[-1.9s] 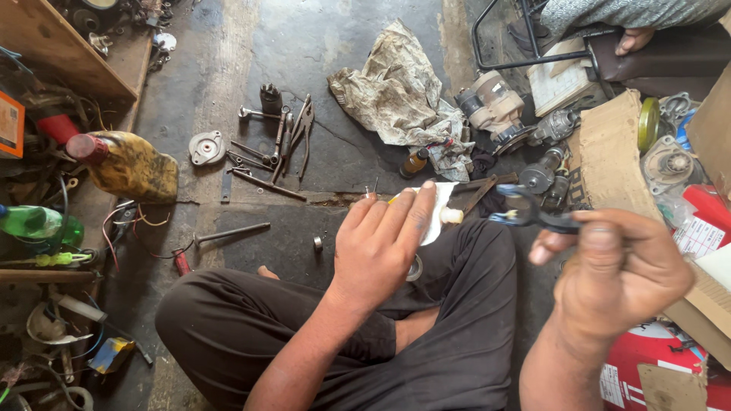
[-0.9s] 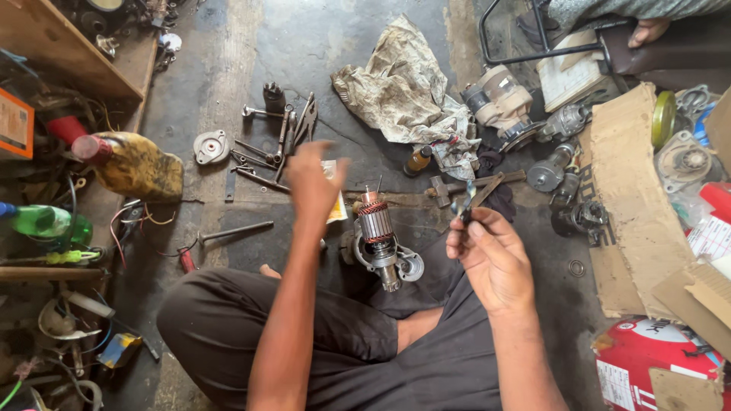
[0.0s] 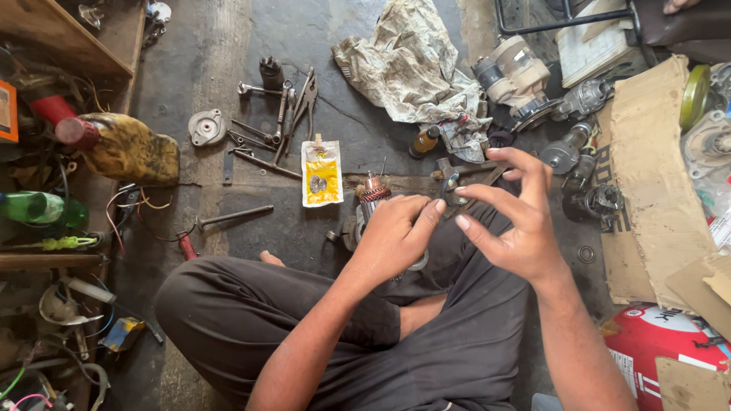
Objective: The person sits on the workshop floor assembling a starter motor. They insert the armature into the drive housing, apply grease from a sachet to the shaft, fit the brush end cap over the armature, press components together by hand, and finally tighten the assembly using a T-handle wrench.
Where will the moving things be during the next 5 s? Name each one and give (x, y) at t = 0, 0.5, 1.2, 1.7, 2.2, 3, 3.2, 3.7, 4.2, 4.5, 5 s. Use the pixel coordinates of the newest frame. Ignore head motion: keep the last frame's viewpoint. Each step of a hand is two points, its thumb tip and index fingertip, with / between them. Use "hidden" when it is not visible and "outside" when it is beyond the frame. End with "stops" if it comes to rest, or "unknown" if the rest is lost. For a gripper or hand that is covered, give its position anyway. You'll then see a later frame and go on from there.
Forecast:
black plastic fork lever: (450, 192) (447, 185) (449, 185) (467, 201) (468, 202) (465, 202) (467, 204) (470, 208) (468, 208) stops
left hand: (442, 205)/(431, 218) (441, 202)/(429, 215) (430, 199)/(420, 190) (427, 213)/(444, 175) (428, 214)/(444, 178) (427, 216)/(444, 179) (428, 215)/(447, 179) (430, 219)/(450, 184) (432, 215)/(450, 186) (430, 212)/(446, 184) (446, 218)/(450, 189)
right hand: (462, 218)/(466, 191) (488, 214)/(489, 189) (549, 213)/(487, 195) (471, 251)/(486, 206) (482, 248)/(498, 206) (483, 241)/(498, 205) (485, 251)/(495, 208) (494, 254)/(483, 196) (508, 260)/(483, 192) (531, 247)/(497, 180) (524, 270)/(495, 186)

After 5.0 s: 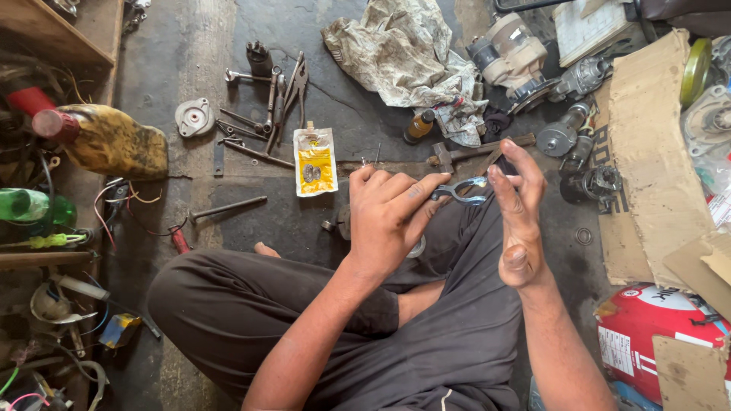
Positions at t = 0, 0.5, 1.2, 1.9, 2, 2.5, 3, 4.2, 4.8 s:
black plastic fork lever: (459, 191) (438, 174) (339, 156) (422, 178) (434, 185) (526, 167) (443, 230) (434, 229) (410, 240)
copper-wound armature: hidden (370, 188) (370, 188) (370, 188) (370, 188) (370, 188) (378, 206) (399, 183) (392, 204)
left hand: (443, 203)/(446, 173) (423, 186)/(421, 161) (330, 168)/(349, 166) (416, 199)/(436, 173) (428, 204)/(449, 182) (410, 201)/(408, 186) (390, 184)/(384, 186) (435, 197)/(421, 171) (413, 218)/(402, 193)
right hand: (522, 254)/(492, 169) (482, 210)/(473, 171) (442, 117)/(449, 113) (418, 228)/(442, 200) (427, 218)/(449, 193) (539, 199)/(552, 184) (470, 238)/(469, 227) (448, 240)/(451, 227) (413, 239)/(418, 229)

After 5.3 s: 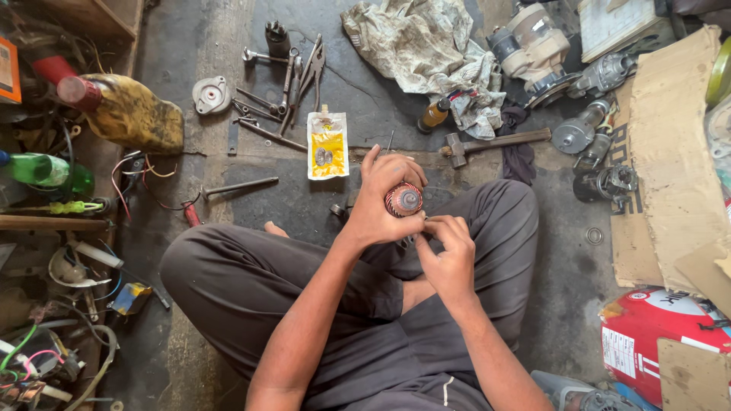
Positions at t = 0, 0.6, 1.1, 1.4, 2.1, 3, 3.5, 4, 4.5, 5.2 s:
copper-wound armature: (404, 200) (403, 200) (407, 204) (403, 205) (393, 203) (403, 205) (398, 206) (398, 211) (399, 212) (402, 220)
metal drive housing: (404, 242) (404, 242) (404, 242) (404, 242) (420, 212) stops
left hand: (419, 219)/(413, 193) (418, 219)/(408, 194) (419, 219)/(410, 196) (423, 224)/(411, 191) (406, 225)/(395, 184) (409, 227)/(401, 186) (408, 230)/(401, 190) (407, 238)/(404, 194) (405, 241)/(408, 191) (415, 246)/(421, 206)
right hand: (417, 234)/(422, 227) (415, 235)/(419, 226) (419, 239)/(421, 233) (421, 238)/(422, 232) (426, 204)/(417, 192) (434, 216)/(419, 199) (434, 216)/(420, 199) (434, 214)/(419, 197) (433, 215)/(420, 199) (439, 218)/(425, 201)

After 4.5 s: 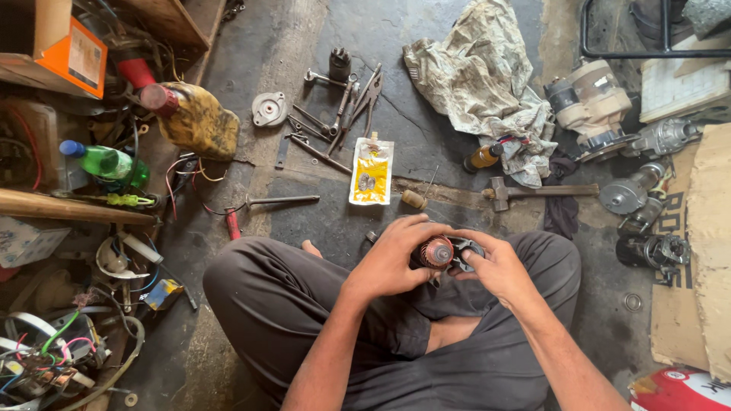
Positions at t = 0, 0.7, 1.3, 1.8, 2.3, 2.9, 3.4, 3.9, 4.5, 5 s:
yellow and white grease sachet: (371, 171) (371, 171) (371, 171) (371, 171) (371, 171) (371, 171) (371, 171) (371, 171) (371, 171) (379, 152)
metal drive housing: (460, 255) (468, 258) (472, 254) (462, 254) (464, 254) (462, 256) (467, 257) (476, 256) (467, 255) (425, 239)
left hand: (434, 277)/(444, 227) (443, 284)/(456, 245) (459, 266)/(461, 243) (439, 281)/(437, 224) (442, 271)/(441, 233) (445, 271)/(446, 236) (450, 268)/(450, 239) (469, 269)/(459, 235) (441, 281)/(431, 221) (381, 154)/(370, 148)
right hand: (463, 253)/(452, 234) (469, 257)/(457, 237) (474, 251)/(465, 232) (465, 256)/(453, 234) (462, 253)/(449, 231) (463, 253)/(451, 234) (467, 255)/(456, 236) (481, 260)/(471, 241) (477, 255)/(465, 236) (504, 235)/(491, 223)

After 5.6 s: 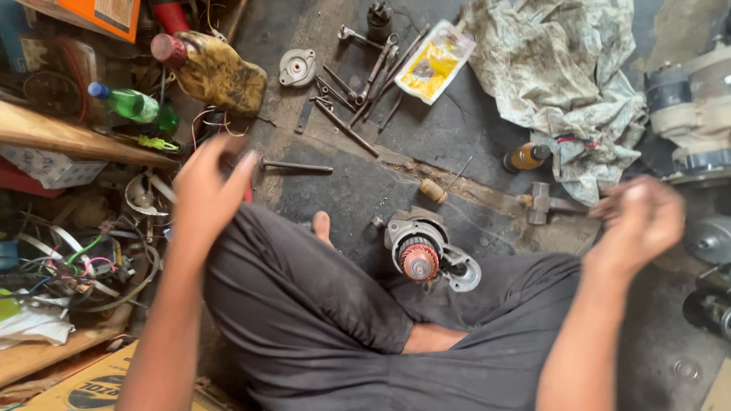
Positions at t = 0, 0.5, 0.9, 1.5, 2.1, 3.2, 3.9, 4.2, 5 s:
copper-wound armature: (418, 259) (418, 259) (418, 259) (418, 259) (418, 259) (418, 259) (424, 226) (438, 234) (454, 237)
metal drive housing: (425, 242) (425, 242) (425, 242) (425, 242) (425, 242) (425, 242) (450, 244) (460, 246) (470, 259)
dirty white rag: (560, 78) (561, 53) (576, 58) (610, 68) stops
bunch of pliers and wrenches: (386, 78) (386, 78) (386, 78) (406, 98) (396, 101) (401, 96) stops
left hand: (251, 161)/(239, 145) (209, 245)/(201, 242) (236, 227)/(229, 225) (243, 231)/(237, 231) (252, 227)/(244, 226) outside (415, 252)/(426, 184) (445, 261)/(454, 204) (458, 267)/(463, 212)
right hand: (633, 188)/(636, 184) (553, 93)/(555, 56) unknown

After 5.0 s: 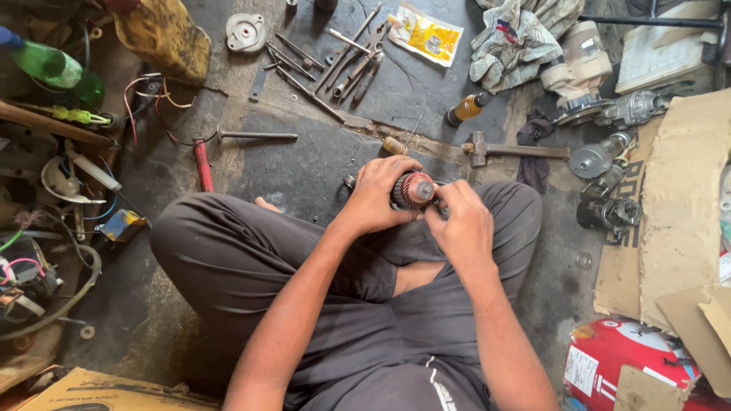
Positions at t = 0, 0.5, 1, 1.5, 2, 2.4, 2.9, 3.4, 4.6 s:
copper-wound armature: (415, 190) (415, 188) (413, 195) (410, 191) (405, 187) (404, 189) (401, 196) (405, 200) (417, 193)
metal drive housing: (434, 203) (440, 200) (440, 209) (439, 196) (435, 202) (431, 205) (436, 208) (429, 202) (434, 222)
left hand: (418, 219)/(417, 168) (420, 218)/(419, 165) (417, 221)/(418, 171) (412, 217)/(415, 170) (409, 213)/(411, 166) (408, 215)/(411, 169) (407, 223)/(409, 174) (411, 228)/(413, 175) (408, 224)/(430, 179)
right hand: (430, 205)/(437, 194) (436, 189)/(431, 176) (433, 195)/(433, 194) (421, 193)/(425, 189) (428, 193)/(423, 186) (423, 196)/(426, 191) (425, 216)/(425, 189) (442, 225)/(428, 212) (453, 225)/(435, 208)

